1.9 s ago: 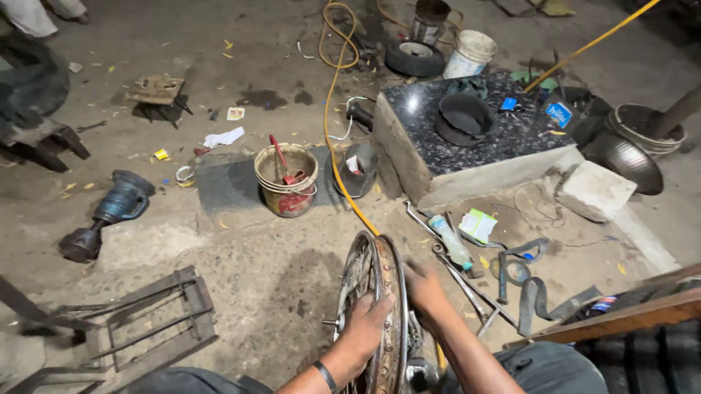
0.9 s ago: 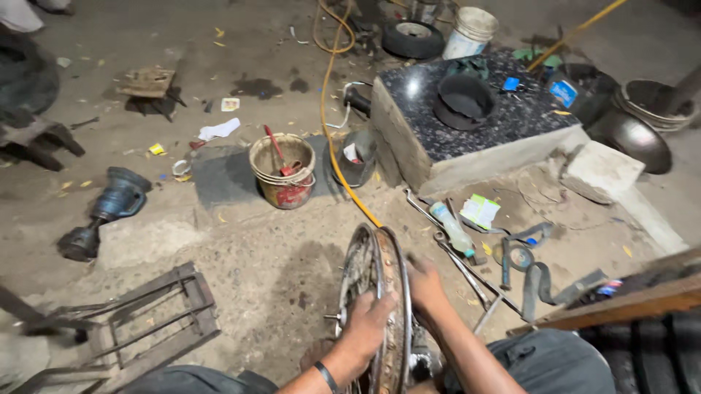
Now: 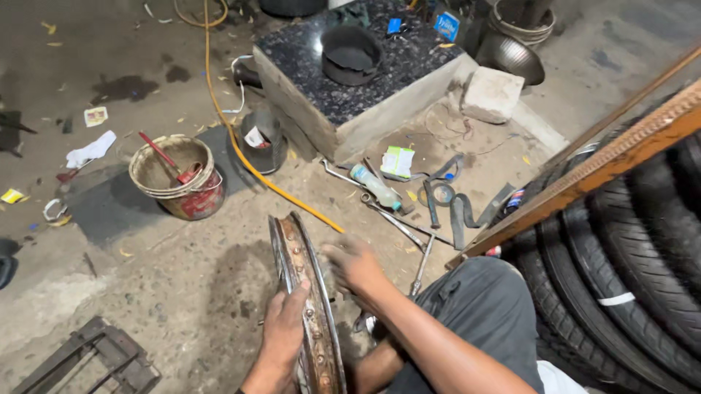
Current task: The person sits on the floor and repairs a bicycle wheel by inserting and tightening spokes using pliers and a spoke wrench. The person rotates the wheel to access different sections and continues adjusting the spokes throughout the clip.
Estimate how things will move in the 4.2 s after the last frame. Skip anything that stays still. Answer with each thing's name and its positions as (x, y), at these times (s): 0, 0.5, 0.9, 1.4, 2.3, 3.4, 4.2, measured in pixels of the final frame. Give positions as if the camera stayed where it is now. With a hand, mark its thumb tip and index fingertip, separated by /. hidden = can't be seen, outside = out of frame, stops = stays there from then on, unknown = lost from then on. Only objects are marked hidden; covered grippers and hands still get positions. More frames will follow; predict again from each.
rusty spoked wheel: (305, 306) (311, 312) (302, 315) (286, 326) (259, 318) (257, 305) (220, 325)
bundle of metal spokes: hidden (334, 265) (334, 265) (334, 265) (345, 262) (374, 226) (368, 230)
small flat spoke wrench: hidden hidden (336, 296) (320, 321) hidden (319, 274) (319, 274)
left hand: (304, 285)/(317, 297) (307, 289)/(316, 294) (295, 290)/(314, 300) (279, 292)/(290, 304) (244, 268)/(244, 274) (227, 246)/(205, 231) (327, 288)/(329, 276)
right hand: (328, 250)/(329, 254) (331, 246)/(334, 249) (339, 289)/(344, 290) (337, 319)/(338, 319) (348, 281)/(361, 267) (375, 232)/(366, 227) (361, 229)/(347, 229)

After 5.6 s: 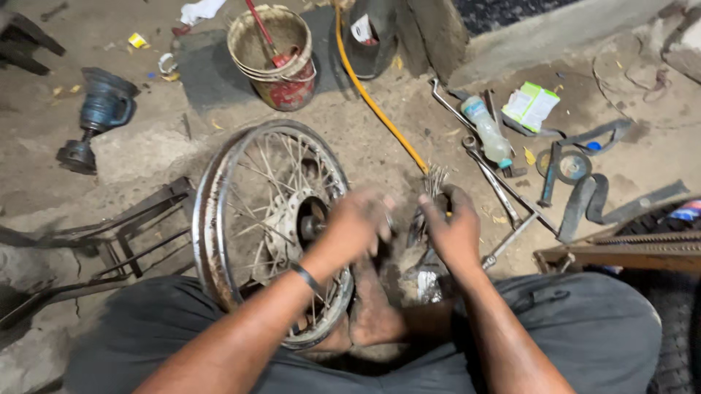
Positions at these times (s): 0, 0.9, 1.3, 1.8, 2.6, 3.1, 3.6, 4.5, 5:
rusty spoked wheel: (276, 233) (276, 233) (276, 233) (286, 235) (329, 248) (307, 246) (306, 247) (329, 228) (322, 244)
single metal spoke: hidden (388, 243) (392, 251) (392, 260) (384, 253) (380, 249) (373, 234) stops
small flat spoke wrench: (391, 212) (391, 212) (391, 212) (391, 212) (391, 212) (391, 212) (391, 212) (364, 234) (337, 256)
left hand: (385, 206)/(390, 205) (386, 188)/(376, 203) (391, 200)/(387, 205) (323, 172)/(335, 162) (315, 200)/(305, 220) (286, 215)/(291, 225) (274, 212)/(286, 224) (304, 195)/(305, 201) (292, 209)/(306, 234)
right hand: (424, 193)/(442, 183) (374, 254)/(387, 250) (371, 254)/(381, 265) (372, 246)/(379, 256) (336, 263)/(325, 265) (381, 254)/(373, 242) (404, 203)/(409, 187) (420, 196)/(430, 204) (355, 241)/(342, 235)

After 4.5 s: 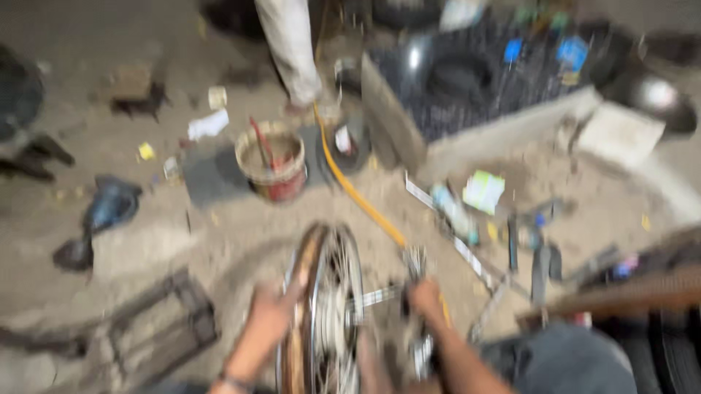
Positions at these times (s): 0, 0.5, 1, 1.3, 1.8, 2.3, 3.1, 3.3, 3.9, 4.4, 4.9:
rusty spoked wheel: (323, 312) (321, 332) (327, 329) (330, 306) (325, 302) (329, 297) (325, 309) (326, 325) (318, 325) (312, 323) (312, 322)
small flat spoke wrench: (355, 307) (337, 318) (346, 300) (356, 272) (355, 265) hidden hidden hidden (342, 312) (360, 320) (373, 329)
left hand: (303, 278)/(303, 285) (297, 291)/(308, 315) (314, 290)/(325, 302) (322, 280)/(329, 294) (321, 275)/(331, 286) (324, 269)/(325, 290) (314, 297)/(321, 307) (313, 306)/(318, 299) (289, 290)/(301, 297) (280, 289)/(291, 297) (278, 290)/(290, 297)
right hand: (403, 275)/(414, 282) (354, 316)/(341, 312) (359, 296)/(350, 292) (363, 240)/(359, 249) (364, 225)/(333, 235) (354, 213)/(340, 222) (340, 305)/(352, 312) (342, 329)/(354, 330) (362, 303)/(360, 306) (379, 297)/(373, 311) (385, 321)/(399, 313)

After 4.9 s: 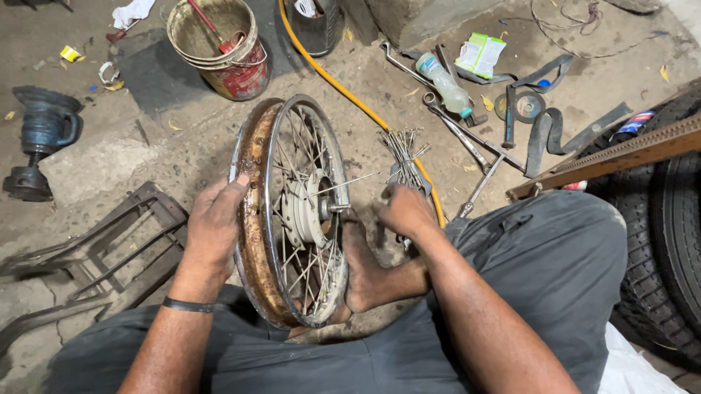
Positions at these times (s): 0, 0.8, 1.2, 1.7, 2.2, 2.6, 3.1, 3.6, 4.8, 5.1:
small flat spoke wrench: (357, 211) (379, 222) (379, 222) hidden hidden hidden hidden hidden (267, 215) (265, 215)
left hand: (241, 180)/(258, 187) (246, 178)/(265, 183) (248, 177)/(266, 184) (251, 177)/(271, 185) (253, 176)/(271, 185) (237, 171)/(264, 178) (250, 177)/(267, 185) (252, 173)/(269, 185) (215, 172)/(238, 187) (217, 173)/(240, 187)
right hand: (374, 205)/(388, 196) (370, 167)/(376, 183) (371, 172)/(361, 167) (382, 155)/(368, 161) (384, 157)/(367, 162) (383, 159)/(363, 161) (373, 162)/(356, 162) (391, 207)/(393, 203) (276, 216)/(269, 210) (283, 225)/(271, 221)

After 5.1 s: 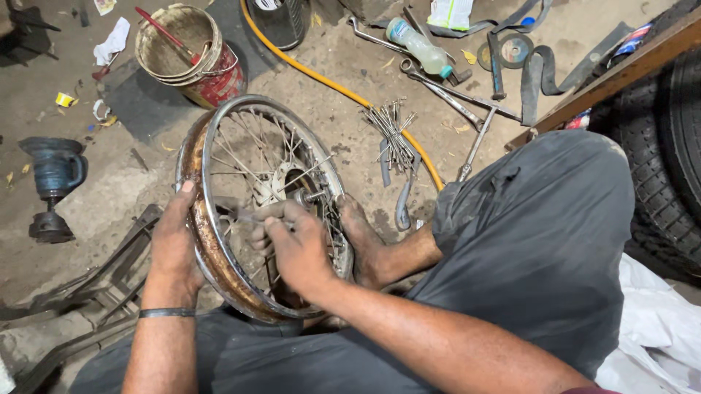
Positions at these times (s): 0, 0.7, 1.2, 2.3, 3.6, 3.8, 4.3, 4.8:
rusty spoked wheel: (265, 208) (271, 208) (273, 189) (263, 211) (271, 209) (268, 206) (254, 180) (286, 208)
small flat spoke wrench: (243, 214) hidden hidden hidden (246, 196) (264, 184) hidden hidden
left hand: (187, 183)/(216, 192) (215, 178)/(239, 189) (238, 183)/(256, 198) (184, 187)/(209, 200) (219, 169)/(243, 179) (222, 171)/(247, 178) (232, 169)/(254, 182) (237, 181)/(240, 167)
right hand: (263, 221)/(250, 219) (249, 191)/(246, 198) (269, 89)/(267, 100) (305, 223)/(312, 228) (258, 184)/(243, 181) (275, 158)/(258, 173) (269, 115)/(259, 126) (263, 209)/(281, 217)

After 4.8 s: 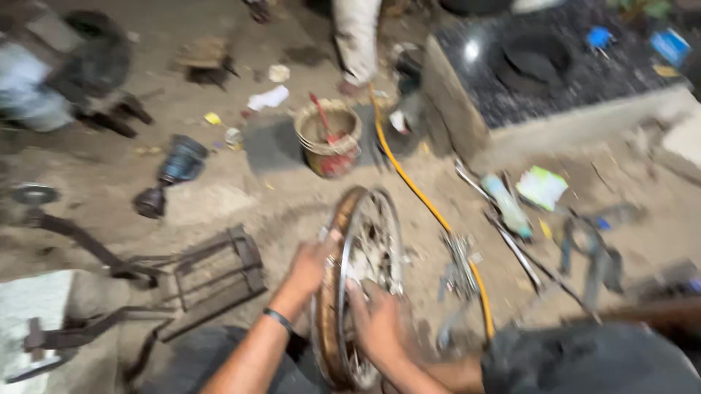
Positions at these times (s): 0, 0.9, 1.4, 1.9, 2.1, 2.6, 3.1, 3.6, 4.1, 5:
rusty spoked wheel: (359, 288) (371, 286) (367, 284) (372, 284) (371, 285) (373, 285) (380, 283) (372, 280) stops
single metal spoke: hidden hidden (411, 260) (409, 265) (402, 267) (400, 269) (391, 264) hidden hidden (404, 272)
left hand: (334, 246)/(338, 236) (361, 232)/(364, 248) (349, 240)/(356, 253) (357, 236)/(369, 252) (355, 235)/(368, 253) (360, 238)/(367, 254) (367, 242)/(371, 260) (345, 242)/(352, 257) (361, 247)/(366, 264) (357, 248)/(363, 260)
right hand: (355, 283)/(361, 295) (432, 271)/(430, 278) (441, 257)/(433, 244) (457, 246)/(444, 256) (461, 240)/(448, 267) (447, 234)/(447, 271) (407, 245)/(409, 271) (426, 248)/(417, 272) (423, 248)/(415, 276) (410, 262)/(411, 257)

